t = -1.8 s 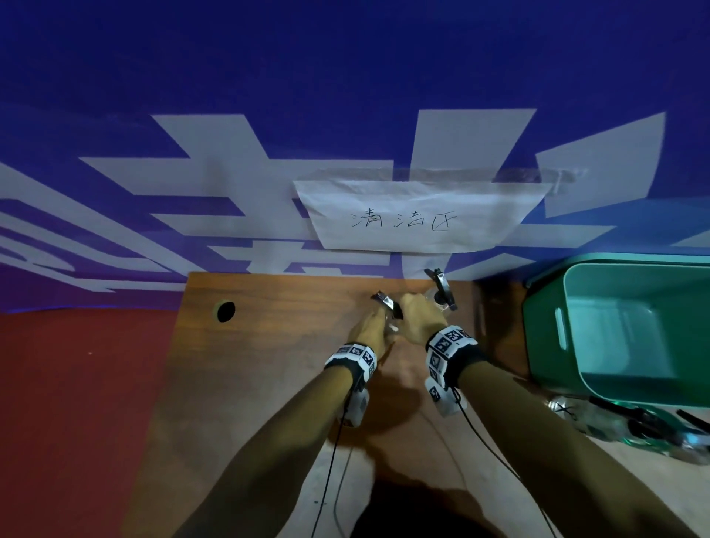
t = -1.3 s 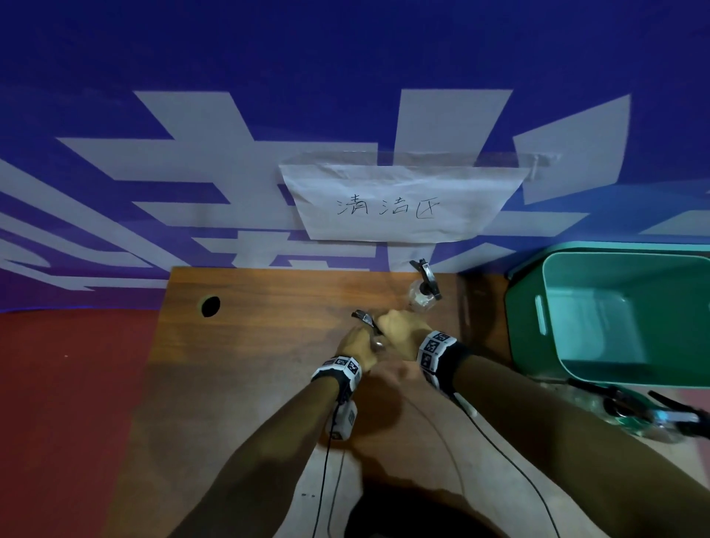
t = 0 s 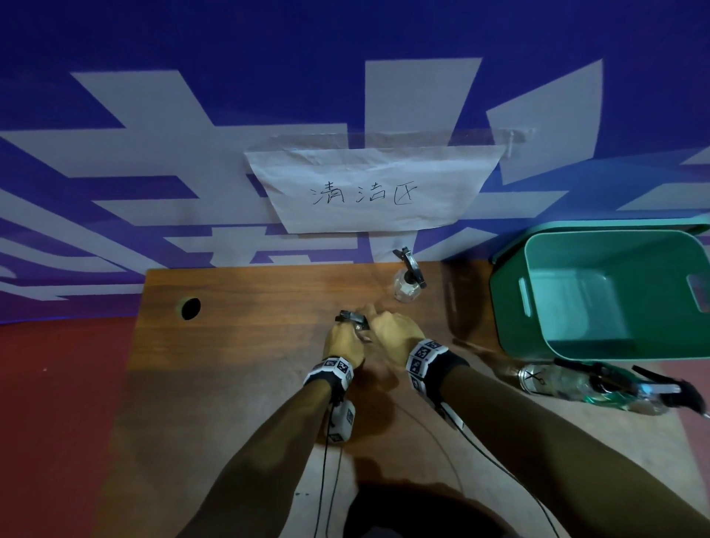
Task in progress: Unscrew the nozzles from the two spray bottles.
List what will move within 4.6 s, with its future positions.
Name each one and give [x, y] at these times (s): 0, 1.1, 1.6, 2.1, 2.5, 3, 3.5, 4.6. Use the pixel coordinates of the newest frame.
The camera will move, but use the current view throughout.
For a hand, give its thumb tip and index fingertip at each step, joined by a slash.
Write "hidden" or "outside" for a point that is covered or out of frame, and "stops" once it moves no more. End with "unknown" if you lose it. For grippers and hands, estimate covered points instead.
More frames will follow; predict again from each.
clear spray bottle with black nozzle: [357, 327] [360, 329] [359, 334] [359, 332] [367, 338] stops
clear spray bottle with black nozzle: [408, 280] [408, 280] [408, 280] [408, 280] [408, 280] [409, 283] [410, 300] [431, 342]
left hand: [364, 340]/[366, 343] [370, 348]/[369, 338] [365, 344]/[362, 342] [363, 336]/[364, 349] [384, 365]/[365, 323] [354, 378]/[342, 339] [359, 355]/[359, 292] [434, 371]/[429, 351]
right hand: [375, 333]/[371, 316] [365, 335]/[369, 319] [367, 344]/[370, 323] [367, 349]/[371, 324] [406, 353]/[403, 320] [414, 281]/[433, 258] [413, 304]/[418, 299] [449, 351]/[446, 336]

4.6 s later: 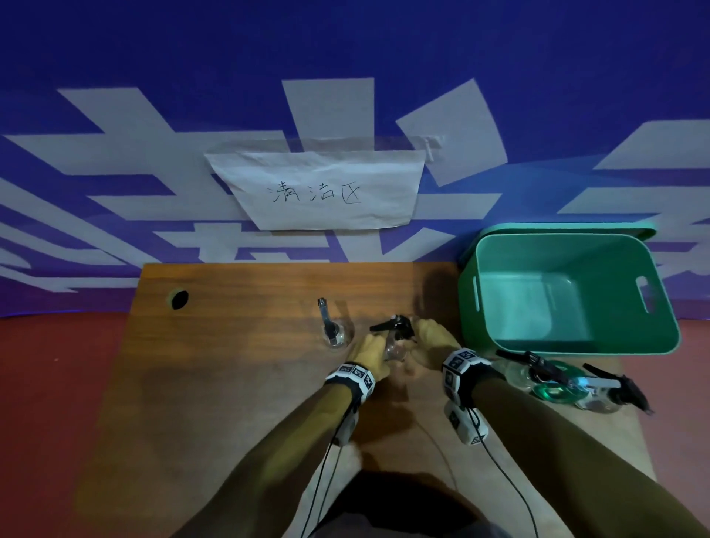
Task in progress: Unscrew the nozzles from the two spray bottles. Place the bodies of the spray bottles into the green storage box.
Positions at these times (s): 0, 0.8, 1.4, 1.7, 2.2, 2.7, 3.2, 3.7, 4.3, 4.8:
clear spray bottle with black nozzle: [333, 329] [333, 329] [333, 329] [333, 329] [333, 329] [325, 333] [332, 329] [333, 335] [343, 327] [396, 322]
clear spray bottle with black nozzle: [396, 337] [394, 341] [391, 338] [389, 341] [389, 339] [393, 332] [393, 333] [392, 332] [393, 314] [466, 312]
left hand: [394, 363]/[392, 345] [385, 360]/[384, 348] [379, 362]/[384, 345] [379, 360]/[382, 355] [390, 369]/[383, 328] [337, 367]/[327, 369] [325, 336]/[331, 318] [321, 311]/[313, 315] [332, 312]/[331, 313] [385, 311]/[381, 313]
right hand: [406, 344]/[406, 330] [396, 342]/[407, 331] [391, 341]/[400, 329] [388, 342]/[398, 329] [388, 340]/[403, 335] [388, 335]/[401, 336] [390, 337]/[399, 333] [390, 333]/[397, 332] [392, 310]/[399, 313] [481, 317]/[485, 329]

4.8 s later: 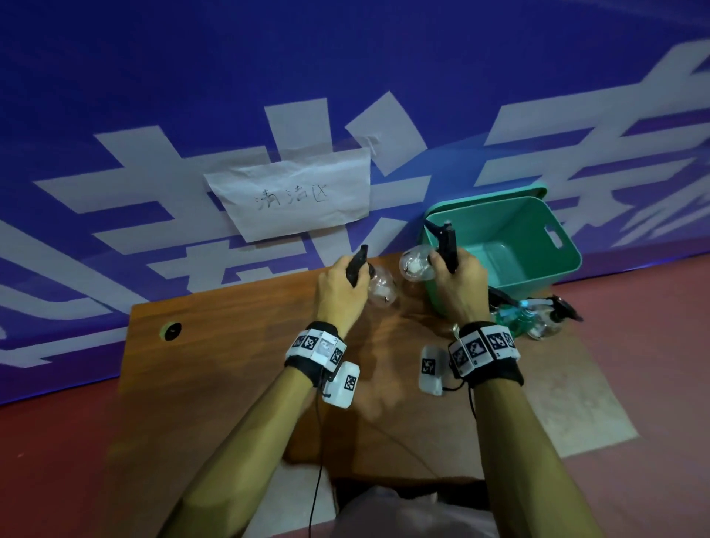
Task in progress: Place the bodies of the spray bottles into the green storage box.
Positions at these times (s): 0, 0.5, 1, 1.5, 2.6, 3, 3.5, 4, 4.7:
clear spray bottle with black nozzle: [375, 282] [429, 263] [501, 252] [478, 246] [465, 279] [470, 278] [473, 281] [471, 278] [465, 279]
clear spray bottle with black nozzle: [425, 258] [502, 236] [579, 222] [543, 241] [498, 268] [499, 267] [498, 272] [500, 272] [505, 274]
left hand: [364, 265]/[362, 270] [429, 246]/[419, 242] [519, 233]/[507, 234] [491, 226]/[483, 227] [468, 277]/[458, 276] [474, 277]/[463, 281] [472, 279]/[465, 277] [471, 279]/[463, 275] [460, 275]/[454, 270]
right hand: [434, 253]/[440, 264] [509, 223]/[509, 237] [575, 212]/[572, 222] [538, 230]/[530, 232] [493, 282]/[496, 282] [489, 277]/[500, 277] [486, 276]/[496, 282] [488, 273]/[497, 280] [492, 261]/[503, 274]

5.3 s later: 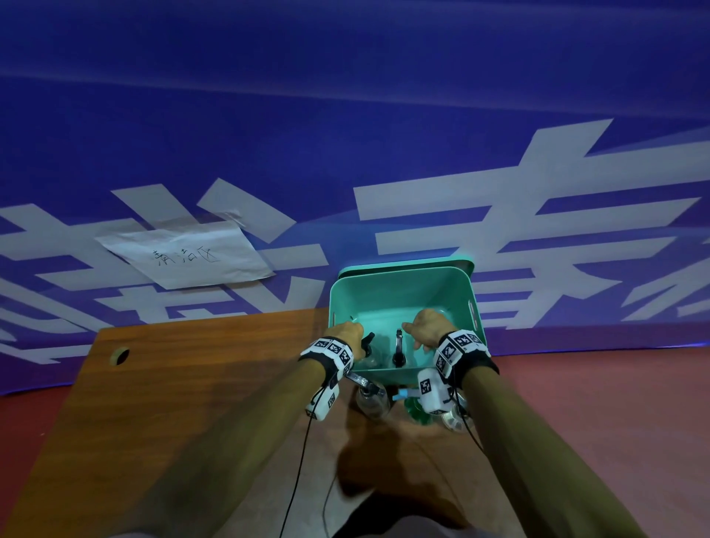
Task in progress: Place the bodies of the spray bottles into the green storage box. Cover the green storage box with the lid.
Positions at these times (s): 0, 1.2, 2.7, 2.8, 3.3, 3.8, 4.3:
green storage box lid: [406, 263] [400, 259] [400, 311] [402, 310] [403, 301] [406, 311] [403, 311]
left hand: [361, 350]/[354, 344] [339, 270]/[335, 274] [330, 335]/[325, 327] [330, 333]/[324, 326] [334, 337]/[325, 323] [337, 350]/[328, 341] [338, 357]/[328, 348]
right hand: [404, 324]/[417, 341] [442, 251]/[441, 254] [475, 326]/[491, 336] [478, 325]/[492, 338] [480, 320]/[490, 336] [479, 329]/[492, 341] [482, 325]/[491, 336]

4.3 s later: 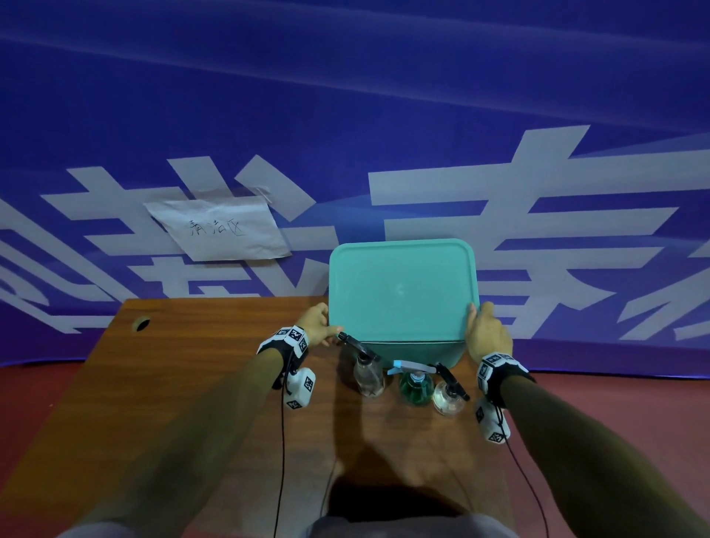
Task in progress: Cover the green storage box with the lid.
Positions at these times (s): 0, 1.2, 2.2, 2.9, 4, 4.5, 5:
left hand: [341, 329]/[332, 320] [345, 327]/[335, 316] [360, 339]/[345, 329] [355, 343]/[338, 329] [350, 305]/[343, 313] [341, 281]/[335, 290] [349, 269]/[345, 270]
right hand: [473, 307]/[481, 319] [474, 303]/[482, 315] [470, 303]/[481, 312] [470, 302]/[476, 317] [428, 302]/[461, 281] [447, 290]/[461, 275] [449, 286]/[460, 267]

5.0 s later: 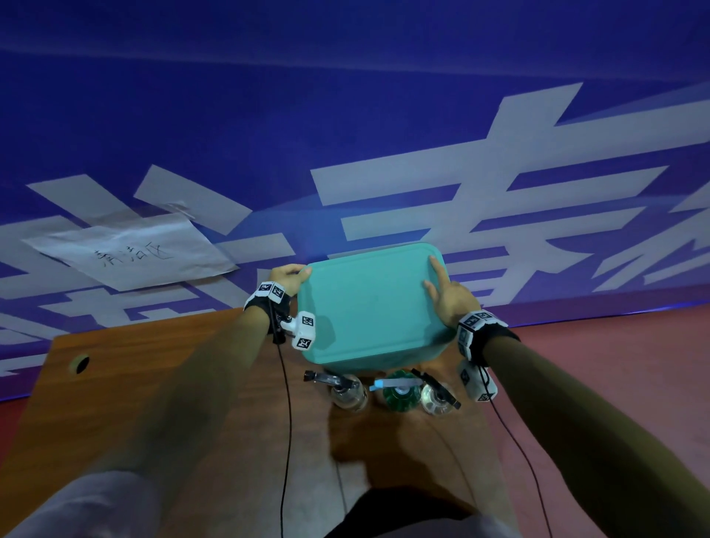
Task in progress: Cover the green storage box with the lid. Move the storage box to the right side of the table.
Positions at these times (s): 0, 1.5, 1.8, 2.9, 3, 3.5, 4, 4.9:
left hand: [310, 273]/[307, 274] [356, 333]/[359, 265] [356, 334]/[360, 265] [356, 333]/[361, 263] [355, 333]/[361, 262] [356, 331]/[363, 263] [368, 306]/[364, 287] [318, 379]/[316, 368]
right hand: [425, 281]/[435, 256] [424, 270]/[441, 256] [428, 254]/[431, 260] [412, 265]/[424, 273] [414, 274]/[424, 281] [416, 274]/[441, 271] [400, 307]/[400, 280] [332, 390]/[339, 377]

